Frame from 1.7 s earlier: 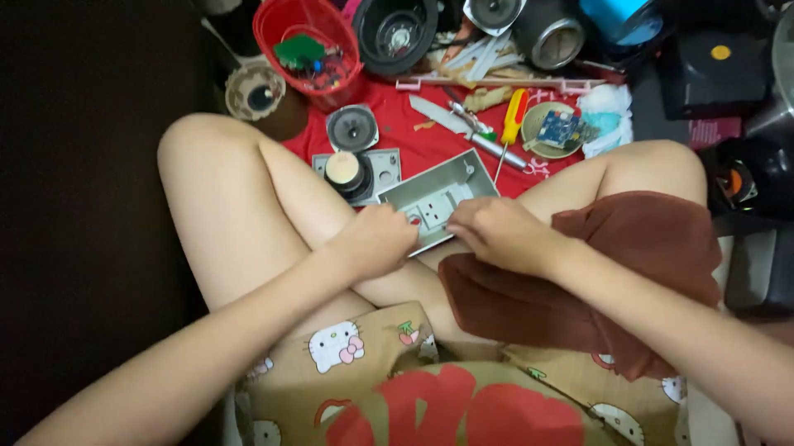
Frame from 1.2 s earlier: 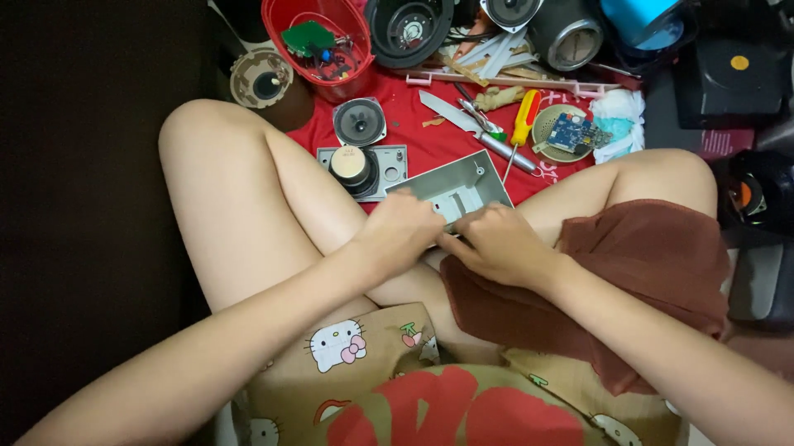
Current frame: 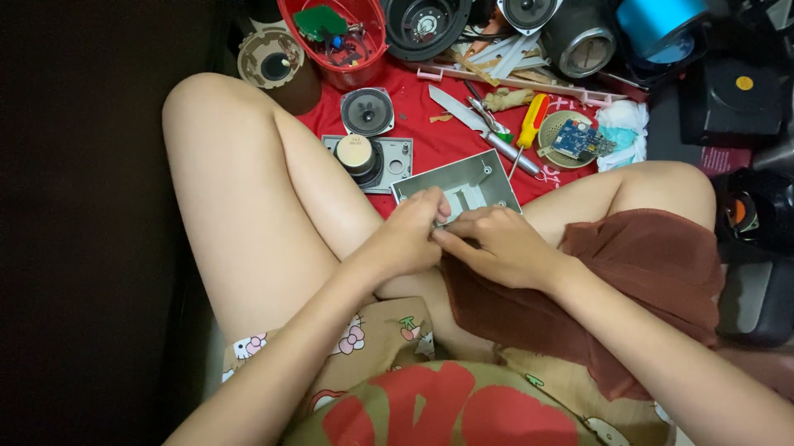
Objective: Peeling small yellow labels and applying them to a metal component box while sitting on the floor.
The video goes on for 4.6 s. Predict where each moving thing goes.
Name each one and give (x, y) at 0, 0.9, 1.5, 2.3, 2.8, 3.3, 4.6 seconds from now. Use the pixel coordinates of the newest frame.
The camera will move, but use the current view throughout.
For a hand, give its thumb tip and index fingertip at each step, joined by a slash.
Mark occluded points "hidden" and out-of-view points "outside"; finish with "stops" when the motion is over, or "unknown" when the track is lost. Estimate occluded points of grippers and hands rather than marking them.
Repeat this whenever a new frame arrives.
crumpled yellow paper scrap: hidden hidden (431, 237) (443, 233) (452, 224) (455, 226) hidden
left hand: (435, 240)/(441, 217) (405, 214)/(400, 186) (412, 217)/(403, 185) (407, 209)/(404, 187) stops
right hand: (437, 235)/(447, 247) (431, 240)/(449, 250) (422, 259)/(451, 248) (427, 266)/(461, 243) (444, 256)/(476, 238) (449, 255)/(481, 238) (479, 224)/(477, 230)

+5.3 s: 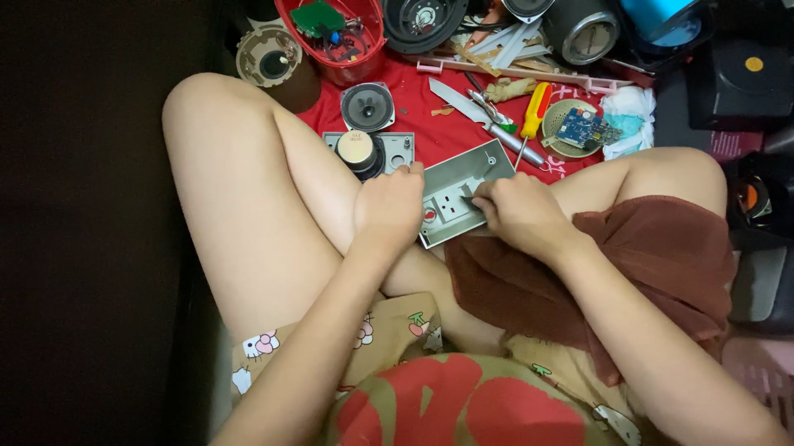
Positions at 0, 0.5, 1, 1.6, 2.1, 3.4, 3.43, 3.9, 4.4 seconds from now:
dark sandpaper piece with yellow backing: (470, 201) (457, 227) (457, 228) (473, 211) (479, 209) (475, 218) (475, 219) (482, 212) (470, 190)
left hand: (404, 191)/(411, 176) (413, 202)/(413, 179) stops
right hand: (480, 204)/(480, 206) (459, 232)/(456, 235) (458, 235)/(450, 230) (482, 215)/(472, 212) (488, 214)/(480, 212) (479, 225)/(472, 223) (480, 223)/(473, 221) (488, 215)/(483, 214) (478, 203)/(476, 203)

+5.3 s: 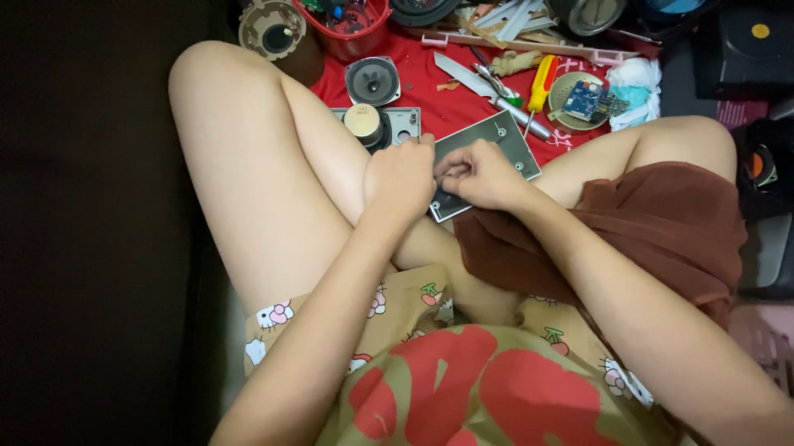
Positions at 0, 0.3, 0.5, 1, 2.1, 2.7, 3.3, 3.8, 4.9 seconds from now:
grey rectangular speaker box: (476, 166) (476, 165) (476, 164) (480, 163) (482, 138) (507, 112) (505, 115) (507, 113) (514, 114)
dark sandpaper piece with yellow backing: (444, 181) (445, 183) (501, 127) (592, 120) (574, 111) (542, 138) (513, 162) (517, 164) (510, 151)
left hand: (421, 170)/(421, 149) (420, 170)/(421, 148) (417, 164)/(423, 142) (435, 178)/(424, 151) (433, 105)/(431, 104) (476, 113)/(484, 62) (473, 126)/(483, 63) (469, 126)/(478, 61) (480, 134)/(490, 66)
right hand: (445, 185)/(438, 179) (448, 167)/(435, 163) (523, 117)/(518, 97) (622, 121)/(613, 106) (596, 125)/(575, 103) (525, 179)/(510, 174) (529, 171)/(496, 155) (530, 170)/(507, 160) (531, 164)/(503, 143)

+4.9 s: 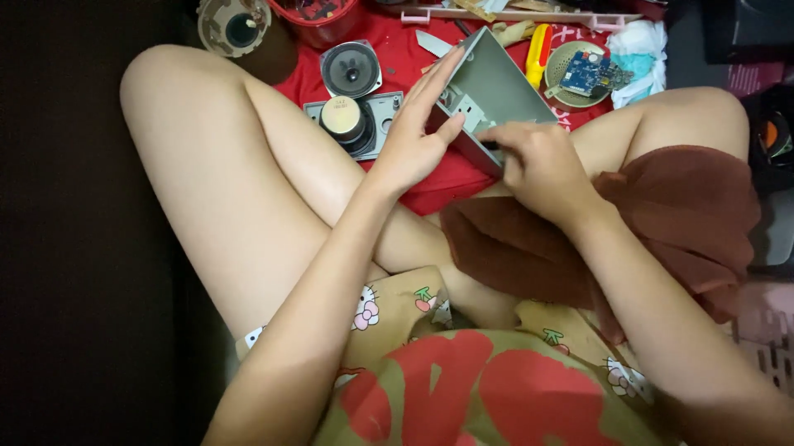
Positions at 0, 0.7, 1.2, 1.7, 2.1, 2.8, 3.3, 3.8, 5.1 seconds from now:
grey rectangular speaker box: (491, 104) (493, 104) (483, 107) (494, 106) (491, 112) (474, 124) (475, 125) (474, 121) (462, 121)
dark sandpaper piece with yellow backing: (490, 144) (499, 154) hidden hidden hidden (464, 171) (484, 155) hidden hidden
left hand: (457, 127)/(463, 53) (457, 125)/(463, 50) (465, 123)/(415, 92) (481, 137)/(456, 64) (477, 150)/(465, 62) (474, 127)/(427, 63) (474, 129)/(433, 72) (472, 127)/(433, 75) (420, 124)/(426, 118)
right hand: (512, 156)/(481, 136) (517, 163)/(487, 146) (505, 159)/(480, 164) (503, 163)/(479, 147) (534, 121)/(518, 100) (491, 177)/(464, 170) (505, 161)/(479, 155) (479, 181)/(460, 189) (492, 130)/(476, 102)

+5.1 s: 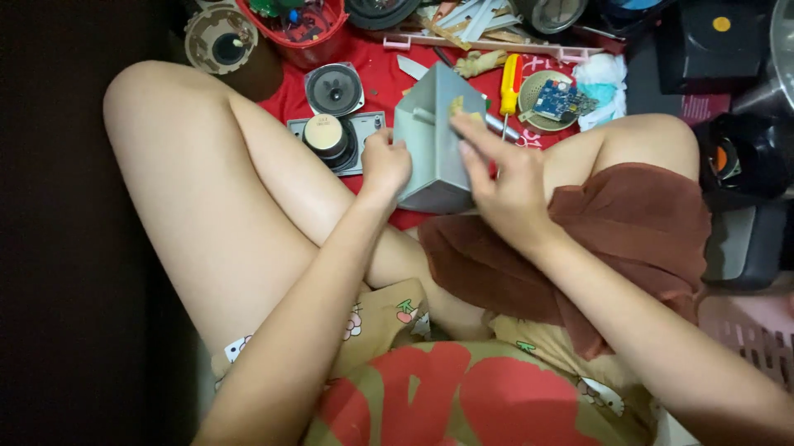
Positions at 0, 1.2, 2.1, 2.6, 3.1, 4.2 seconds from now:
grey rectangular speaker box: (439, 139) (469, 101) (451, 135) (445, 137) (438, 138) (436, 133)
dark sandpaper piece with yellow backing: hidden (600, 167) (604, 180) (592, 170) (465, 98) (423, 106)
crumpled yellow paper scrap: (458, 108) (631, 163) (585, 189) (578, 199) (461, 125) (476, 116)
left hand: (399, 141)/(405, 136) (420, 119)/(433, 110) (430, 149)/(439, 141) (417, 148)/(423, 139) (414, 141)/(414, 131) (428, 119)/(420, 111)
right hand: (465, 148)/(449, 122) (628, 193)/(616, 163) (586, 203)/(598, 175) (579, 197)/(591, 187) (462, 120)/(464, 116) (484, 99)/(484, 94)

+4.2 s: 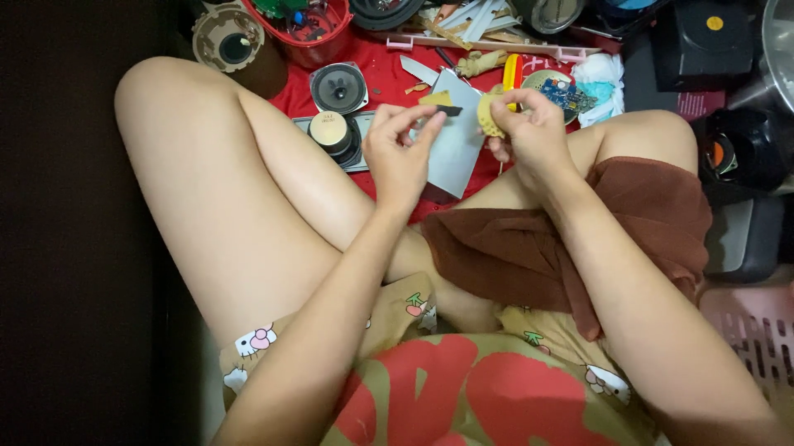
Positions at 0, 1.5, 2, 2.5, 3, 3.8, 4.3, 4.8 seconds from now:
dark sandpaper piece with yellow backing: (439, 104) (429, 117) (435, 123) (446, 129) (445, 127) (457, 106) stops
crumpled yellow paper scrap: (489, 115) hidden hidden hidden hidden (452, 123) stops
left hand: (443, 117)/(435, 109) (427, 130)/(402, 107) (421, 140)/(412, 118) (431, 132)/(433, 120) (436, 127)/(430, 122) (364, 164)/(367, 166) (302, 128)/(295, 117) (295, 130)/(303, 127)
right hand: (497, 98)/(497, 94) (430, 156)/(425, 136) (445, 143)/(440, 139) (468, 131)/(478, 90) (439, 156)/(442, 122) (466, 149)/(460, 119) stops

